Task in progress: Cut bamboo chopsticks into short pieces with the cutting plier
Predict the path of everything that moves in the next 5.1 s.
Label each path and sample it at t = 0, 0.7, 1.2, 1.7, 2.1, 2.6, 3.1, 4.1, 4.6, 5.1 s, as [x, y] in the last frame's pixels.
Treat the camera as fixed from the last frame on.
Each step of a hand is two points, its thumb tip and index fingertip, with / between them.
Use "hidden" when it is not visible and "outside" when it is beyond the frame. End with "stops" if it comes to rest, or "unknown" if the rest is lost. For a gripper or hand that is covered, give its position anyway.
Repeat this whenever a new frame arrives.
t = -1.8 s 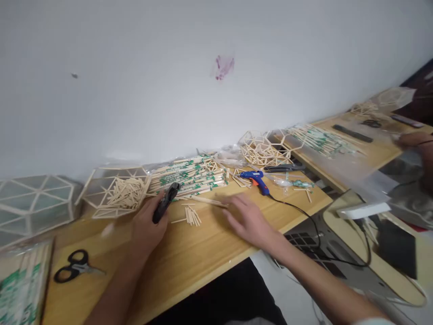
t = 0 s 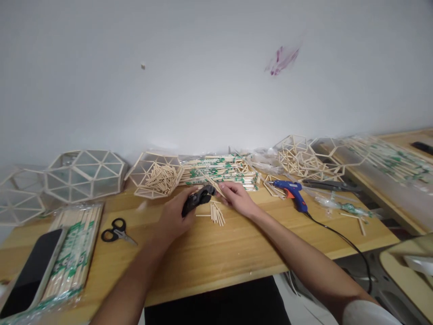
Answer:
bamboo chopstick: [215, 186] [208, 189] [204, 188] [203, 189] [203, 189] [203, 190] [203, 188] [212, 188] stops
left hand: [192, 205]/[198, 188] [194, 205]/[201, 190] [195, 207]/[200, 193] [197, 208]/[201, 198] [201, 207]/[202, 200] [198, 208]/[201, 202] [194, 203]/[197, 193] [202, 200]/[194, 202] [201, 199]/[192, 206] [201, 200]/[192, 207]
right hand: [218, 183]/[219, 197] [217, 190]/[219, 206] [214, 198]/[217, 208] [213, 198]/[218, 207] [215, 199]/[214, 209] [215, 199]/[214, 210] [214, 198]/[215, 205] [216, 190]/[210, 188] [211, 198]/[215, 193] [211, 198]/[214, 199]

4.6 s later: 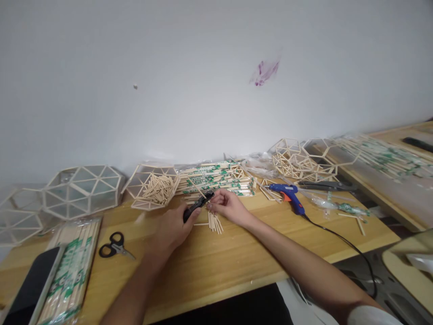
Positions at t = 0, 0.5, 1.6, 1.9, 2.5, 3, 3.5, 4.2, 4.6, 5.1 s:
black cutting plier: [198, 205] [199, 205] [199, 206] [199, 207] [199, 207] [202, 215] stops
bamboo chopstick: [205, 197] [205, 196] [203, 197] [203, 198] [201, 196] [209, 202] stops
left hand: [197, 208]/[190, 216] [198, 209]/[189, 216] [198, 210]/[190, 214] [197, 212]/[192, 212] [198, 211]/[192, 216] [203, 218]/[194, 222] [204, 218]/[193, 225] stops
right hand: [206, 207]/[211, 201] [206, 206]/[211, 207] [208, 206]/[211, 209] [209, 207]/[212, 213] [209, 207]/[211, 213] [210, 203]/[205, 206] [208, 202]/[208, 206] stops

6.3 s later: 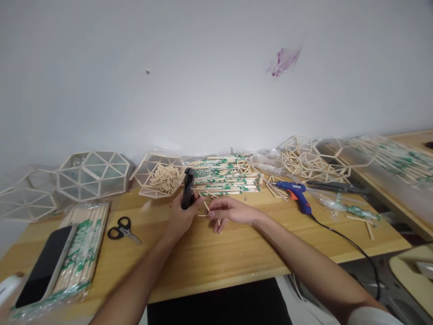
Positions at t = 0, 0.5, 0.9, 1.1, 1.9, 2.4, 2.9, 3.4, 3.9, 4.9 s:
black cutting plier: [187, 188] [197, 191] [199, 191] [198, 193] [186, 193] [188, 195] [192, 194] [191, 190] [203, 195] [206, 197]
bamboo chopstick: hidden hidden [214, 199] [214, 198] [214, 189] [212, 195] [214, 194] [215, 187] [211, 189] [211, 192]
short bamboo piece: [206, 205] [199, 214] [199, 214] [199, 214] hidden hidden hidden hidden hidden hidden
left hand: [202, 197]/[195, 201] [198, 198]/[195, 200] [199, 199]/[199, 196] [200, 199]/[201, 196] [192, 196]/[192, 192] [194, 197]/[194, 191] [196, 199]/[196, 188] [196, 196]/[197, 191] [193, 207]/[201, 189] [190, 212]/[204, 193]
right hand: [209, 217]/[209, 216] [212, 211]/[210, 204] [216, 197]/[216, 193] [216, 198]/[218, 198] [214, 194]/[214, 192] [213, 199]/[210, 194] [212, 197]/[210, 192] [218, 193]/[215, 186] [216, 196]/[215, 194] [215, 198]/[218, 200]

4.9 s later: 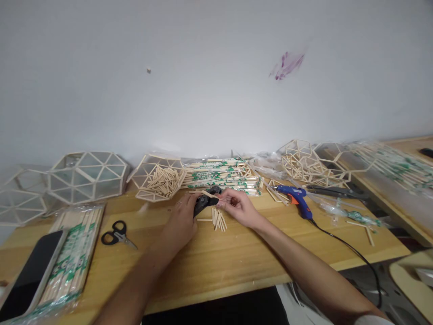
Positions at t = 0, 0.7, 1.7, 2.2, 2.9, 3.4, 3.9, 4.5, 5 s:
black cutting plier: [206, 200] [206, 204] [193, 195] [203, 202] [205, 204] [206, 204] [205, 203] [210, 216] [209, 215]
bamboo chopstick: [212, 196] [213, 200] [219, 192] [211, 195] [212, 197] [212, 198] [212, 198] [219, 211] [219, 212]
left hand: [190, 216]/[204, 196] [206, 211]/[204, 203] [193, 201]/[192, 194] [203, 205]/[198, 214] [204, 207]/[199, 210] [205, 209]/[201, 207] [205, 208]/[199, 212] [212, 220]/[200, 224] [212, 219]/[200, 225]
right hand: [217, 203]/[218, 204] [219, 208]/[225, 210] [222, 199]/[223, 197] [215, 199]/[214, 200] [213, 207]/[219, 207] [216, 206]/[219, 209] [215, 206]/[218, 209] [215, 206]/[214, 211] [215, 205]/[214, 209]

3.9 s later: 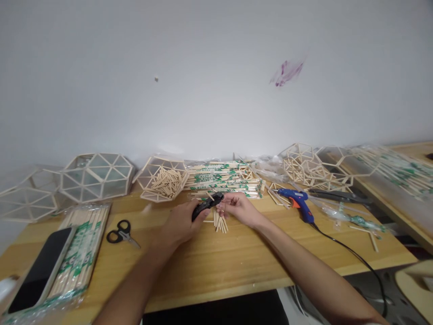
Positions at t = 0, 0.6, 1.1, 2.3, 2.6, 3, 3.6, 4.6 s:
black cutting plier: [206, 205] [212, 217] [211, 217] [204, 202] [206, 204] [206, 204] [201, 199] [209, 202]
bamboo chopstick: [213, 200] [221, 213] [220, 213] [214, 210] [214, 210] [213, 211] [216, 203] [219, 206]
left hand: [207, 209]/[200, 214] [213, 221]/[202, 225] [213, 221]/[201, 227] [213, 213]/[213, 209] [213, 214]/[214, 210] [211, 214]/[212, 212] [198, 207]/[198, 203] [195, 212]/[198, 206]
right hand: [216, 207]/[219, 211] [216, 207]/[215, 212] [216, 206]/[216, 210] [212, 213]/[212, 220] [212, 213]/[212, 222] [212, 214]/[213, 222] [218, 209]/[217, 197] [218, 205]/[220, 201]

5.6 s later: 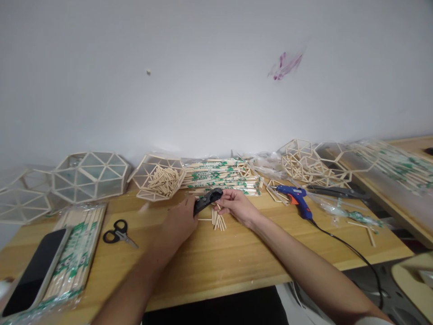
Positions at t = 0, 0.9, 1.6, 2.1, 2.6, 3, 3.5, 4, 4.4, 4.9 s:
black cutting plier: [207, 200] [193, 192] [191, 192] [164, 183] [44, 143] [128, 163] [190, 186] stops
bamboo chopstick: [216, 205] [210, 207] stops
left hand: [193, 211]/[196, 206] [187, 202]/[188, 202] [194, 199]/[192, 204] [173, 191]/[167, 195] [68, 157]/[48, 167] [139, 174]/[136, 174] [198, 192]/[198, 194] [197, 197]/[194, 203] stops
right hand: [214, 202]/[216, 200] [213, 210]/[210, 210] [211, 212]/[208, 210] [211, 209]/[208, 212] [216, 203]/[213, 204] [222, 195]/[217, 193] [226, 187]/[220, 182] [232, 180]/[231, 180] [247, 169]/[248, 176] [237, 173]/[240, 177]

